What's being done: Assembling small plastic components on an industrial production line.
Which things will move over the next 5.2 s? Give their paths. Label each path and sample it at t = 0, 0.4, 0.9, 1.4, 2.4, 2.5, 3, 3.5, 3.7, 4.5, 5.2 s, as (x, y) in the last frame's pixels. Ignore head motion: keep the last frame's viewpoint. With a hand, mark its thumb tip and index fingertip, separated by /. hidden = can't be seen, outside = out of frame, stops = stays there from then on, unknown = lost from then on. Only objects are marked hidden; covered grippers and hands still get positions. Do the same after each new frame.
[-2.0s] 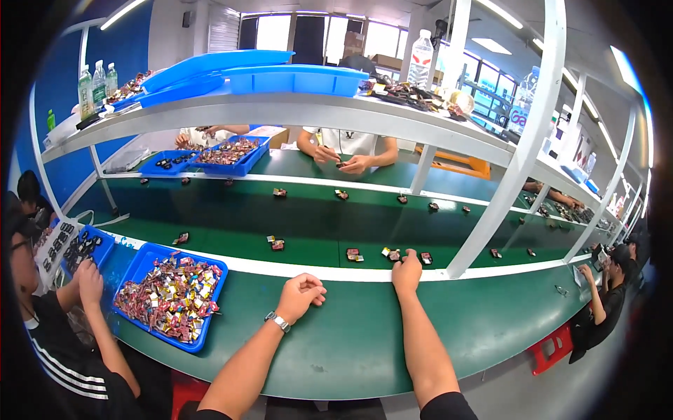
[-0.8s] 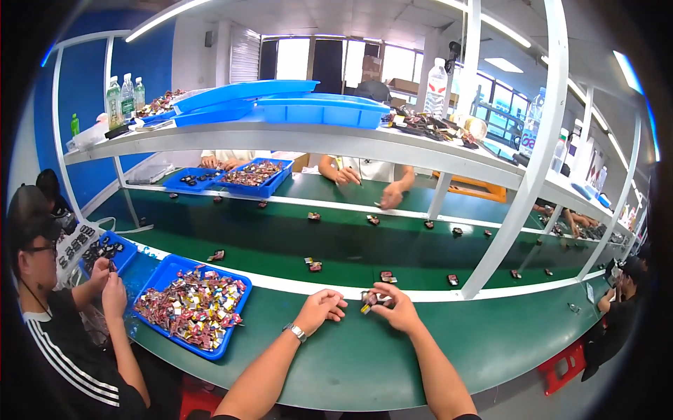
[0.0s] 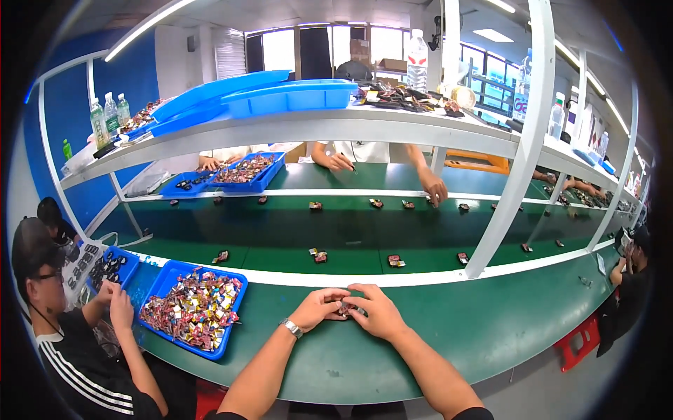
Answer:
small black plastic component with wired circuit board: (345, 308) (349, 305) (350, 304) (356, 304) (359, 297) (360, 297) (360, 296) (354, 295) (351, 295) (344, 300) (409, 253)
right hand: (352, 313)/(346, 299) (351, 315)/(349, 309) (348, 314)/(347, 310) (344, 312)/(343, 307) (343, 310)/(341, 301) (342, 310)/(341, 301) (343, 308)/(339, 298) (346, 304)/(346, 299) (346, 304)/(346, 298) (348, 305)/(348, 298) (405, 257)/(410, 252)

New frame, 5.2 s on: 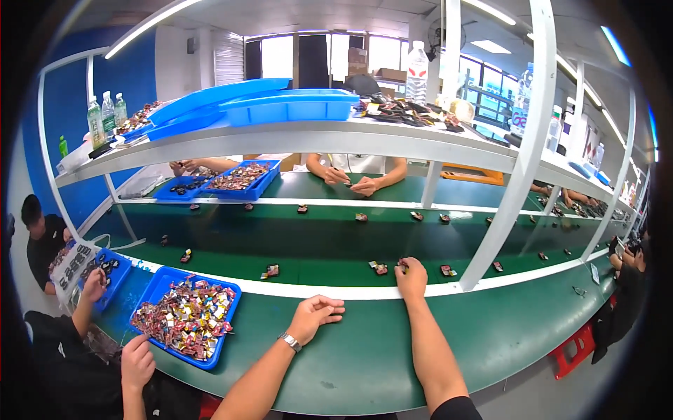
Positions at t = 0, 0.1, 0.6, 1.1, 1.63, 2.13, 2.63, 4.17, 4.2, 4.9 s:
small black plastic component with wired circuit board: (380, 269) (380, 269) (365, 275) (323, 324) (334, 311) (327, 306) (336, 311) stops
right hand: (397, 268)/(402, 263) (395, 269)/(403, 260) (378, 276)/(387, 259) (341, 317)/(341, 295) (338, 315)/(334, 304) (339, 317)/(336, 311) (337, 320)/(335, 315) (334, 317)/(330, 310) stops

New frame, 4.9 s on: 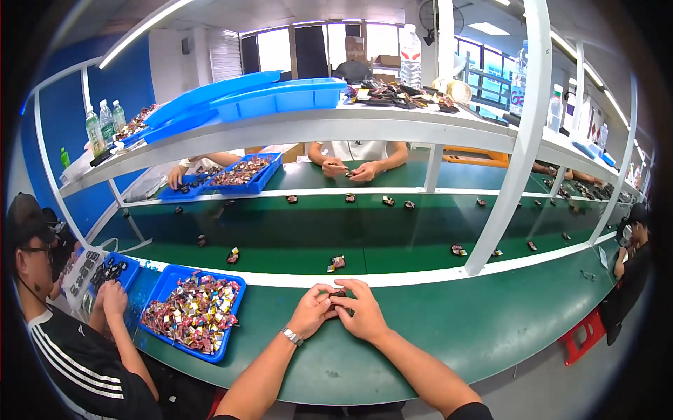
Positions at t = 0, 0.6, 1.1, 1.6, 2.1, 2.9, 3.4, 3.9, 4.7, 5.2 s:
small black plastic component with wired circuit board: (338, 299) (337, 297) (335, 295) (335, 300) (335, 300) (337, 299) (404, 257) (435, 259) stops
small black plastic component with wired circuit board: (336, 264) (336, 264) (336, 264) (336, 264) (336, 264) (336, 264) (336, 264) (344, 270) (321, 326) (338, 320)
left hand: (332, 299)/(332, 292) (329, 299)/(330, 291) (330, 299)/(331, 290) (331, 298)/(334, 290) (332, 298)/(336, 290) (333, 298)/(334, 288) (316, 293)/(319, 291) (384, 347)/(382, 347) (326, 291)/(336, 294) (336, 304)/(338, 299)
right hand: (339, 307)/(334, 299) (341, 305)/(336, 297) (337, 304)/(333, 297) (340, 302)/(339, 296) (339, 301)/(341, 295) (337, 303)/(338, 290) (395, 260)/(407, 250) (393, 260)/(404, 252) (350, 319)/(351, 293) (354, 313)/(350, 301)

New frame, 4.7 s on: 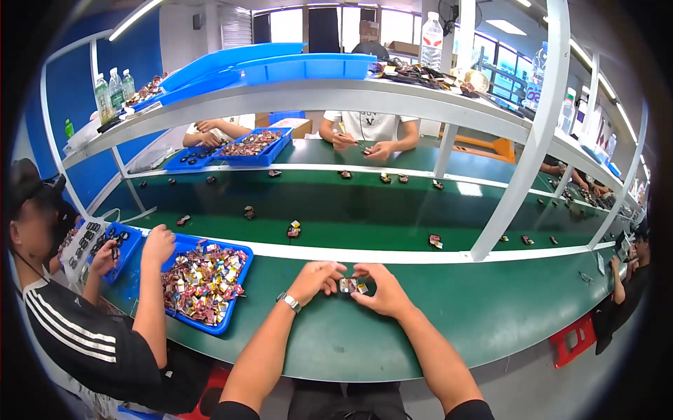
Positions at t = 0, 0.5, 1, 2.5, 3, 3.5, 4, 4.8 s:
left hand: (333, 265)/(342, 269) (342, 278)/(344, 274) (342, 280)/(348, 269) (345, 283)/(349, 272) (341, 278)/(347, 271) stops
right hand: (355, 295)/(358, 268) (360, 288)/(357, 276) (354, 287)/(354, 281) (352, 287)/(351, 282) (350, 285)/(348, 280) stops

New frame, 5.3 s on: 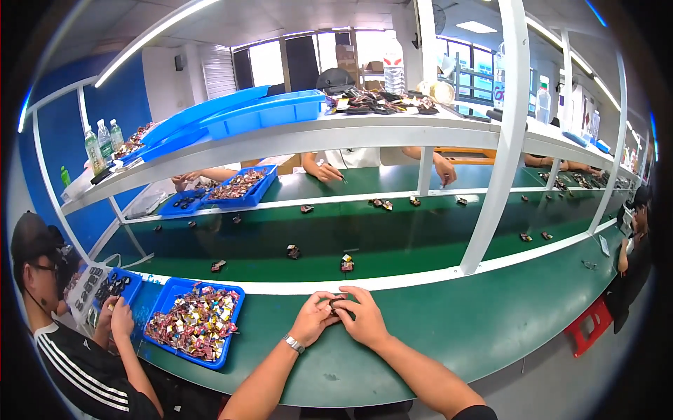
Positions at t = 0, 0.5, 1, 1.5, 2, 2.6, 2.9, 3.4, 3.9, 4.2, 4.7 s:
small black plastic component with wired circuit board: (335, 304) (331, 306) (331, 309) (341, 311) (347, 307) (392, 265) (406, 252) (406, 264) stops
small black plastic component with wired circuit board: (346, 264) (346, 264) (346, 264) (346, 264) (346, 264) (346, 264) (346, 264) (332, 280) (307, 312) (301, 310) (300, 316)
right hand: (340, 311)/(338, 303) (339, 310)/(338, 303) (340, 309)/(340, 304) (339, 310)/(341, 297) (342, 306)/(342, 297) (406, 261)/(405, 255) (425, 251)/(424, 245) (379, 272)/(387, 256) (345, 316)/(340, 293) (343, 311)/(338, 295) (345, 307)/(343, 299)

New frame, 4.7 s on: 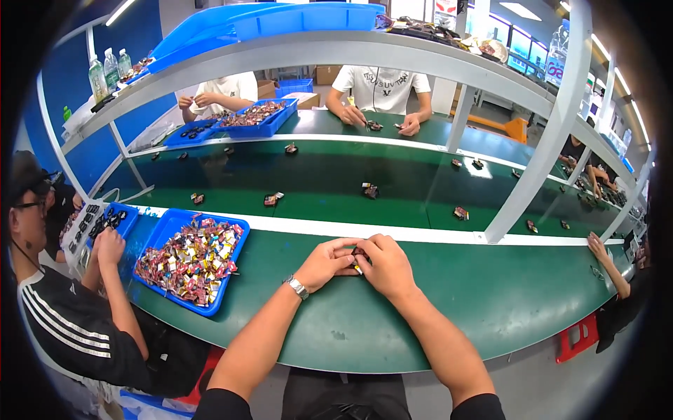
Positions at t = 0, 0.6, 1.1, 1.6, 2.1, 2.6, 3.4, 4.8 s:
small black plastic component with wired circuit board: (359, 258) (362, 270) (360, 263) (363, 264) (365, 262) (363, 256) (354, 236) (356, 241)
left hand: (354, 258)/(362, 244) (354, 258)/(359, 246) (351, 263)/(358, 247) (348, 258)/(353, 248) (342, 256)/(349, 247) (342, 254)/(347, 246) (339, 253)/(345, 244) (344, 250)/(347, 244)
right hand: (362, 257)/(362, 246) (362, 267)/(361, 260) (359, 263)/(358, 259) (357, 267)/(356, 261) (351, 265)/(351, 258) (350, 264)/(346, 254) (347, 262)/(343, 252) (355, 254)/(356, 244)

